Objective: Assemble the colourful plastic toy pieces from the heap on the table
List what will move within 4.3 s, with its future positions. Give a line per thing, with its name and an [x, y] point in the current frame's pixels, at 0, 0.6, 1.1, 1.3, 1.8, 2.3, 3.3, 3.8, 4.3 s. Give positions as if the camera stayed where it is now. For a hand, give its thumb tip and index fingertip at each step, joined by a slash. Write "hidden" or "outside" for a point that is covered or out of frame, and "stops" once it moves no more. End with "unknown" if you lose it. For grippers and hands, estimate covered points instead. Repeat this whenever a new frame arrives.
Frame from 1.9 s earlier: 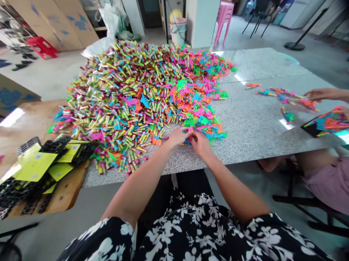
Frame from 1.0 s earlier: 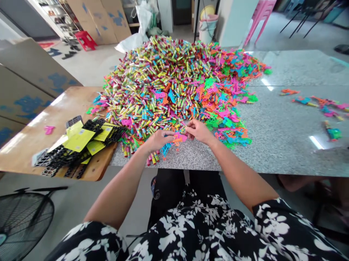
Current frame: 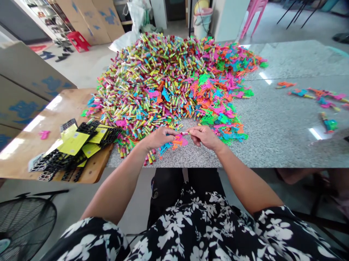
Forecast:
pink and orange toy gun: [181, 140] [192, 134] [266, 95] stops
blue toy gun: [165, 148] [165, 148] [173, 137] [171, 135] [176, 133] [177, 141] [294, 96] stops
small candy tube: [184, 133] [201, 130] [277, 95] stops
small candy tube: hidden hidden hidden [185, 126] [187, 127] [187, 132] [311, 94] stops
left hand: [174, 139]/[180, 137] [182, 137]/[184, 135] [177, 139]/[175, 134] [177, 135]/[173, 133] [181, 134]/[180, 131] [185, 143]/[183, 142] [169, 117]/[170, 119] [172, 142]/[181, 137] unknown
right hand: [189, 131]/[188, 136] [205, 128]/[207, 131] [182, 133]/[181, 133] [183, 129]/[183, 130] [183, 129]/[185, 130] [184, 138]/[185, 137] [181, 131]/[180, 127] [189, 137]/[191, 139] [192, 138]/[189, 135]

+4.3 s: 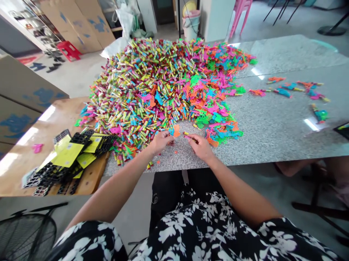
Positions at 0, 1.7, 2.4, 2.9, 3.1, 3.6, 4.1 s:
orange and blue toy gun: hidden [198, 136] [296, 103] stops
green toy gun: hidden hidden hidden [185, 125] [180, 118] [185, 128] [185, 137]
small candy tube: [188, 135] [206, 140] hidden hidden hidden hidden hidden
small candy tube: hidden hidden hidden hidden [193, 129] [191, 124] [186, 129]
right hand: [188, 139]/[185, 136] [202, 144]/[200, 142] [218, 126]/[215, 124] [200, 128]/[198, 126] [195, 130]/[194, 129] [191, 124]/[189, 124] [189, 130]/[185, 129]

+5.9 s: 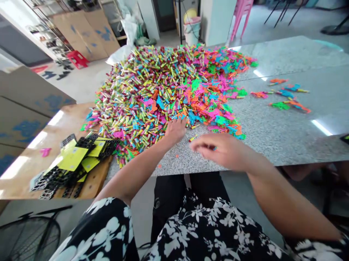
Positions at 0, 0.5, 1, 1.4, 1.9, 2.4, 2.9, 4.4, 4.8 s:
orange toy gun: [179, 117] [169, 126] [178, 125] [183, 130] [183, 133] [185, 135] [189, 139] hidden hidden
small candy tube: [193, 138] [192, 129] [187, 135] [191, 131] [192, 134] [194, 136] [195, 139] hidden hidden
left hand: [184, 129]/[186, 121] [175, 129]/[174, 125] [182, 129]/[179, 129] [186, 135]/[184, 134] [188, 136]/[186, 136] [190, 140]/[188, 139] [194, 146]/[192, 145] [179, 135]/[177, 135] [182, 138]/[180, 136]
right hand: [199, 151]/[191, 150] [190, 134]/[192, 134] [186, 136]/[189, 138] [191, 133]/[189, 131] [195, 135]/[191, 133] [194, 132]/[196, 136] [194, 132]/[195, 138] [181, 130]/[183, 130] [185, 136]/[184, 133]

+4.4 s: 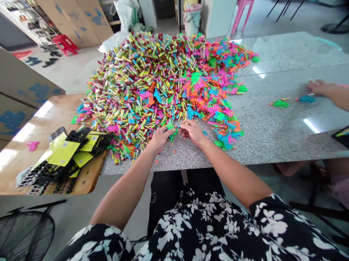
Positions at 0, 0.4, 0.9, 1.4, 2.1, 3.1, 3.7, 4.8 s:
green toy gun: [172, 131] [175, 132] [179, 131] [173, 136] [188, 156] [212, 161] [286, 103] [286, 103]
orange and blue toy gun: hidden hidden hidden hidden hidden hidden [187, 122] [186, 142]
small candy tube: [181, 126] [184, 129] [196, 139] [198, 145] [200, 156] [219, 163] [295, 108] [295, 108]
small candy tube: hidden hidden hidden hidden hidden hidden [199, 119] [191, 135]
left hand: [177, 130]/[175, 130] [180, 133]/[178, 132] [184, 132]/[181, 131] [176, 133]/[173, 132] [190, 146]/[186, 147] [207, 158]/[202, 156] [190, 126]/[186, 124] [189, 142]/[186, 145]
right hand: [180, 125]/[182, 125] [183, 131]/[182, 128] [189, 137]/[188, 135] [193, 169]/[191, 166] [195, 151]/[192, 147] [208, 159]/[202, 157] [206, 123]/[202, 121] [190, 137]/[184, 134]

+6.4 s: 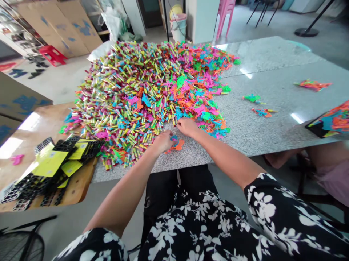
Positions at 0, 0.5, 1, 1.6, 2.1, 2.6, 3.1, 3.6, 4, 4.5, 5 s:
orange toy gun: [176, 146] [171, 143] [174, 136] [180, 139] [249, 93] stops
blue and pink toy gun: [174, 138] [167, 140] hidden hidden [163, 138] [163, 142] [170, 141] [172, 143] [174, 142] [184, 146] [276, 120]
small candy tube: hidden [180, 124] [183, 136] [186, 139] [248, 89] [248, 89] [248, 89] [248, 89] [248, 89] [248, 89] hidden
small candy tube: hidden hidden hidden hidden hidden [168, 125] [174, 134] [179, 134] [181, 135] [191, 141] hidden
left hand: [176, 142]/[173, 136] [173, 144]/[168, 141] [179, 133]/[176, 135] [183, 138]/[182, 139] [166, 140]/[158, 135] [163, 143]/[161, 135] [170, 140]/[168, 128] [173, 141]/[172, 126] [175, 139]/[174, 122] [184, 135]/[182, 126] [217, 138]/[213, 126]
right hand: [177, 124]/[177, 125] [176, 127]/[177, 128] [183, 135]/[184, 134] [185, 137]/[188, 138] [177, 122]/[176, 124] [168, 129]/[167, 128] [176, 137]/[173, 136] [182, 136]/[178, 137] [184, 135]/[179, 136] [192, 142]/[192, 145] [234, 119]/[233, 119]

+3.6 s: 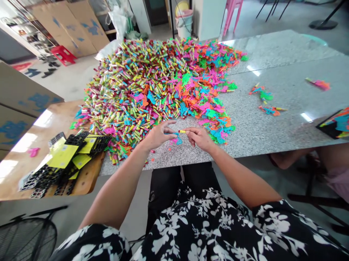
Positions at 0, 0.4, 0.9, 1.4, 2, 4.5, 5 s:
blue and pink toy gun: [176, 139] [178, 139] [188, 142] [283, 118] [283, 118] hidden hidden
blue and pink toy gun: hidden hidden hidden hidden [162, 127] [165, 120] [174, 117]
small candy tube: [183, 131] [185, 132] [194, 138] hidden hidden hidden hidden
left hand: [177, 138]/[176, 123] [179, 136]/[179, 119] [188, 132]/[186, 123] [221, 136]/[218, 124] [166, 128]/[164, 129] [157, 114]/[172, 119] [167, 119]/[170, 118]
right hand: [186, 132]/[182, 133] [188, 132]/[183, 133] [196, 139]/[196, 142] [239, 117]/[238, 117] [169, 120]/[170, 121] [168, 125]/[171, 128] [183, 116]/[183, 120]

